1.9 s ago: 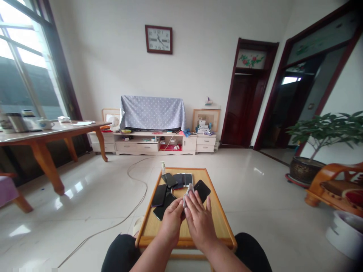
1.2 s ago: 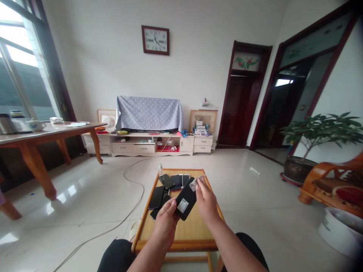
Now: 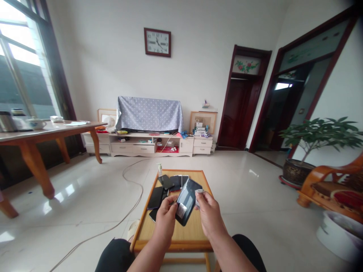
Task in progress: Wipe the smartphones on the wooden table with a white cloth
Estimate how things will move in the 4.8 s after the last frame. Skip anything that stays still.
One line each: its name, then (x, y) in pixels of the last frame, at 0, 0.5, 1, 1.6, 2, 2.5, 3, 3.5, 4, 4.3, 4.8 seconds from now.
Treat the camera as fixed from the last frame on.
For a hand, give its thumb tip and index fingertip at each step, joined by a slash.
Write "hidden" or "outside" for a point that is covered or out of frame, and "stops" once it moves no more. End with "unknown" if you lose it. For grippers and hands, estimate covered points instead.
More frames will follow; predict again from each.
black smartphone with small sticker: (187, 202) (171, 203) (178, 212) (174, 213) (177, 218) (186, 217) (188, 214) (186, 216) (187, 217) stops
white cloth: (199, 197) (177, 215) (184, 196) (179, 195) (189, 218) (199, 220) (201, 214) (191, 212) (182, 216) (190, 207) (194, 208)
left hand: (179, 202)/(179, 198) (167, 196)/(176, 197) (171, 200)/(183, 200) (169, 200)/(182, 197) (176, 205)/(182, 210) (189, 208)/(188, 207) (189, 228)/(181, 207) (180, 231)/(178, 211) (178, 231)/(175, 210) stops
right hand: (198, 192)/(194, 194) (176, 216)/(175, 220) (188, 200)/(181, 195) (178, 210)/(176, 192) (191, 214)/(188, 214) (201, 216)/(200, 218) (202, 212)/(202, 213) (187, 222)/(185, 216) (182, 223)/(181, 216) (186, 212)/(184, 209) (191, 212)/(190, 207)

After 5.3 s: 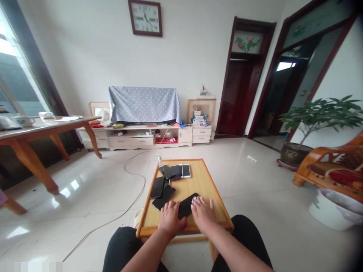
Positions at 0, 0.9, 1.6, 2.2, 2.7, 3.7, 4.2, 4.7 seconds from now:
black smartphone with small sticker: (187, 206) (188, 205) (188, 204) (191, 196) stops
white cloth: (195, 199) (195, 197) (194, 195) (203, 191) (194, 197) (191, 196) (189, 196) (194, 199)
left hand: (183, 218)/(180, 202) (185, 219)/(183, 206) (186, 215)/(185, 205) (188, 206)/(185, 194) (187, 207)/(185, 196) (183, 204)/(178, 188) (184, 207)/(180, 192) (185, 208)/(181, 195)
right hand: (192, 207)/(190, 202) (193, 205)/(189, 201) (194, 201)/(191, 196) (199, 197)/(199, 192) (197, 193)/(195, 188) (182, 202)/(177, 198) (190, 201)/(188, 195) (192, 208)/(191, 199)

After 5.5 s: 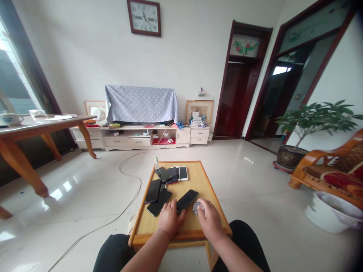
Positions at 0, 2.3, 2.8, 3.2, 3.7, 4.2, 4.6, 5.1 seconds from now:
black smartphone with small sticker: (187, 200) (193, 162) (193, 162) (194, 163) (194, 167) stops
white cloth: (197, 207) (204, 210) stops
white smartphone with open back: (183, 174) (184, 164) (186, 174) (185, 179) (185, 179) (187, 196) stops
white smartphone with black screen: hidden (177, 152) (177, 152) (177, 152) (177, 171) (178, 183) (181, 189) (181, 189)
right hand: (201, 208)/(197, 201) (185, 170)/(185, 168) (183, 187)/(184, 184) (191, 169)/(192, 166) (182, 174)/(183, 171) (184, 180)/(184, 180) (189, 185)/(189, 183) (189, 181)/(189, 183)

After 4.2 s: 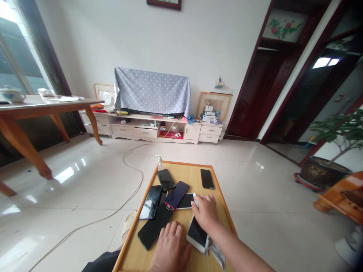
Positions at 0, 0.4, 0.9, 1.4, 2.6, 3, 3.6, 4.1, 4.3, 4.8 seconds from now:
white smartphone with open back: (198, 233) (201, 234) (200, 229) (173, 194) (168, 196) stops
left hand: (188, 244)/(186, 234) (197, 255)/(195, 233) (193, 253)/(192, 233) (183, 250)/(183, 245) (183, 240)/(182, 245) (184, 239)/(182, 244) (181, 244)/(181, 248) (154, 250)/(149, 233) (151, 255)/(146, 236) (148, 253)/(147, 261)
right hand: (194, 202)/(193, 201) (201, 211)/(201, 207) (202, 208)/(202, 210) (170, 203)/(165, 196) (199, 186)/(201, 182) (200, 184)/(201, 179) (180, 215)/(176, 209) (180, 235)/(176, 227) (181, 239)/(177, 231) (187, 258)/(182, 246)

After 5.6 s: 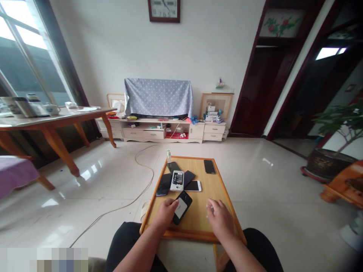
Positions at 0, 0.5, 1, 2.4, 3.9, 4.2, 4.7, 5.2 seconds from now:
white cloth: (210, 207) (211, 211) (211, 209) (195, 206) (205, 200) (195, 211) (191, 205) (199, 208)
black smartphone with large white label: (180, 207) (189, 211) (188, 211) (197, 207) (195, 210) (197, 210) (198, 207) (195, 211)
left hand: (180, 200)/(179, 205) (186, 206)/(186, 205) (185, 222)/(181, 205) (189, 226)/(186, 213) (191, 228)/(186, 214) (192, 228)/(187, 214) (188, 224)/(186, 214) (190, 229)/(186, 215)
right hand: (209, 206)/(207, 201) (213, 215)/(209, 214) (217, 216)/(213, 215) (192, 219)/(189, 210) (203, 215)/(202, 206) (198, 227)/(193, 218) (189, 219)/(185, 212) (197, 224)/(194, 213)

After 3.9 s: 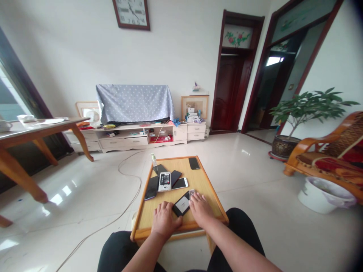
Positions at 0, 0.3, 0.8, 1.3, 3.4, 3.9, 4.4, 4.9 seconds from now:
white cloth: (192, 193) (184, 206) (180, 201) (187, 203) (185, 201) (190, 193) (190, 180) hidden
black smartphone with large white label: (183, 204) (184, 203) (186, 201) (183, 205) hidden (183, 200) (185, 193) (173, 191)
right hand: (188, 204)/(187, 197) (185, 214)/(181, 209) (176, 210)/(172, 205) (184, 213)/(181, 205) (187, 200)/(191, 185) (196, 182)/(189, 186) (194, 174)/(189, 176) (167, 224)/(162, 204)

